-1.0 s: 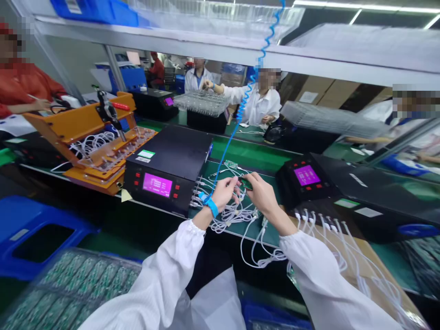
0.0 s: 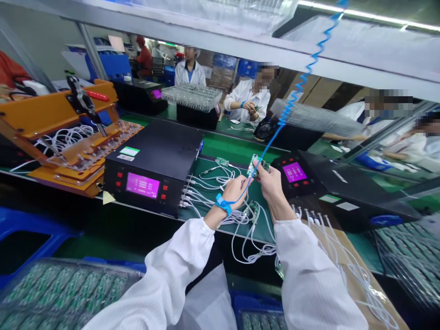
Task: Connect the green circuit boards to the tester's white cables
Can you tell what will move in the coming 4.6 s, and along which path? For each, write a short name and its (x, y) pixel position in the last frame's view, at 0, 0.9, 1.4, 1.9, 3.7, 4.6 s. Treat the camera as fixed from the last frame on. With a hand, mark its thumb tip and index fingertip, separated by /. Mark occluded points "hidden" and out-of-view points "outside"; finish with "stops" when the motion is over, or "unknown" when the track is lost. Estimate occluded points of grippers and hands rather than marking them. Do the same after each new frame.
bunch of green circuit boards: (255, 165) (240, 159) (235, 165) (229, 172) (260, 161) (232, 169)
small green circuit board: (206, 171) (206, 171) (204, 170) (228, 172) hidden hidden
white tester cable: (241, 197) (226, 196) stops
left hand: (250, 178)/(248, 188) (224, 182)/(221, 178) (224, 185)/(223, 182) (222, 167)/(224, 171) (221, 182)/(220, 182) (224, 165)/(228, 168)
right hand: (252, 159)/(256, 168) (234, 156)/(238, 155) (207, 174)/(201, 169) (228, 171)/(224, 167) (264, 148)/(265, 155) (238, 171)/(230, 167)

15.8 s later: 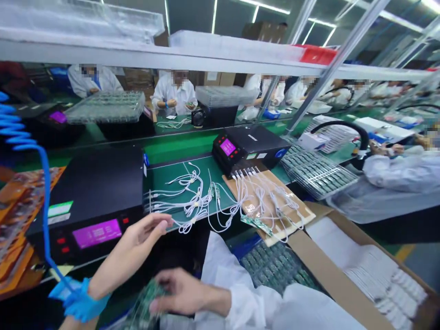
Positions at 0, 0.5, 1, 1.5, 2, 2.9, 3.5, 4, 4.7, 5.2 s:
bunch of green circuit boards: hidden (195, 146) (173, 144) (180, 145) (182, 145) (183, 145) (182, 145) (185, 143) (188, 144) (192, 148)
left hand: (170, 222)/(173, 217) (204, 141)/(200, 150) (177, 143)/(177, 142) (187, 148)/(184, 144) (189, 148)/(186, 146) (189, 147)/(187, 146) (191, 148)/(187, 147) (192, 145)/(191, 145) (195, 147)/(195, 146) (199, 157)/(194, 153)

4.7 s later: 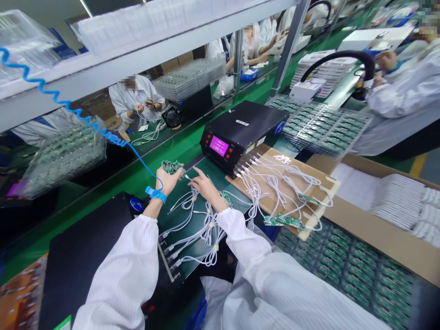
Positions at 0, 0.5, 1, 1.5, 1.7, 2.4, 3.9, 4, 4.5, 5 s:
bunch of green circuit boards: (173, 168) (179, 171) (183, 175) (184, 177) (181, 176) (182, 177) (182, 176) (182, 177) (181, 177) (137, 180)
white tester cable: (189, 200) (189, 200) (189, 199) (188, 200) (188, 200) (189, 200) (191, 198) (191, 198) (188, 200) (180, 191)
left hand: (182, 168)/(182, 165) (192, 178)/(184, 175) (197, 179)/(186, 181) (195, 181)/(186, 182) (190, 180)/(186, 180) (190, 183)/(185, 181) (192, 183)/(188, 177) (192, 182)/(188, 177) (190, 182)/(186, 177) (152, 174)/(148, 179)
right hand: (189, 183)/(189, 186) (189, 177)/(188, 181) (191, 180)/(191, 182) (193, 181)/(190, 181) (193, 181)/(190, 180) (190, 184)/(190, 184) (193, 182)/(191, 183) (192, 182)/(191, 183) (188, 182)/(189, 183) (163, 200)/(160, 195)

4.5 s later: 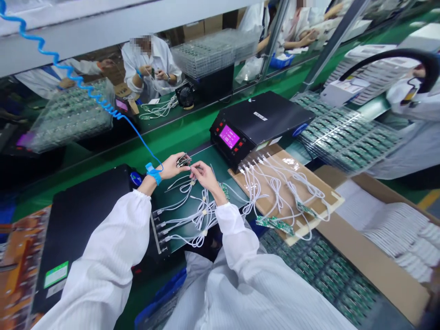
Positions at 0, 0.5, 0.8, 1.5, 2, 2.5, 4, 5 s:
bunch of green circuit boards: (184, 161) (140, 156) (146, 160) (150, 161) (147, 159) (150, 159) (180, 181) (155, 153)
white tester cable: (186, 185) (172, 182) stops
white tester cable: hidden (182, 204) (180, 200) (184, 197) (181, 192) (183, 189) (200, 179) (191, 185)
left hand: (192, 168)/(189, 162) (155, 152)/(151, 156) (155, 156)/(152, 157) (161, 158)/(158, 157) (158, 154)/(153, 155) (161, 155)/(156, 155) (185, 176)/(180, 173) (165, 147)/(161, 150)
right hand: (190, 168)/(191, 169) (163, 180)/(160, 174) (169, 183)/(163, 180) (176, 185)/(174, 184) (169, 174)/(168, 175) (175, 167)/(175, 166) (187, 148)/(188, 150) (176, 160)/(174, 161)

